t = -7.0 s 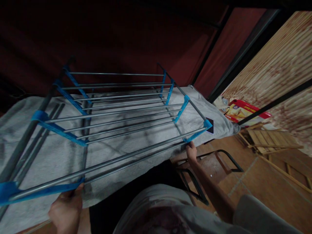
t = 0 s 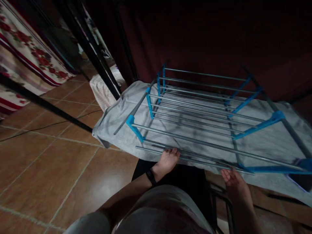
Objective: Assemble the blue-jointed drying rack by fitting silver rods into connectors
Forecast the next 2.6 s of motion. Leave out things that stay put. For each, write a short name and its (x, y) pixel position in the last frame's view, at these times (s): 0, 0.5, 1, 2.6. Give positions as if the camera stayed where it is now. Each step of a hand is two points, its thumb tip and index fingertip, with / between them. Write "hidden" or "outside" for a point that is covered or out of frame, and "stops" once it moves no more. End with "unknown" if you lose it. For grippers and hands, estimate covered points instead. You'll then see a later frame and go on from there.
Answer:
silver metal rod: (194, 161) (201, 159) (200, 157) (197, 155)
left hand: (176, 157)/(177, 157) (182, 152)/(183, 153) (179, 151)/(179, 151) (185, 154)/(185, 148)
right hand: (234, 172)/(233, 172) (239, 178)/(238, 174) unknown

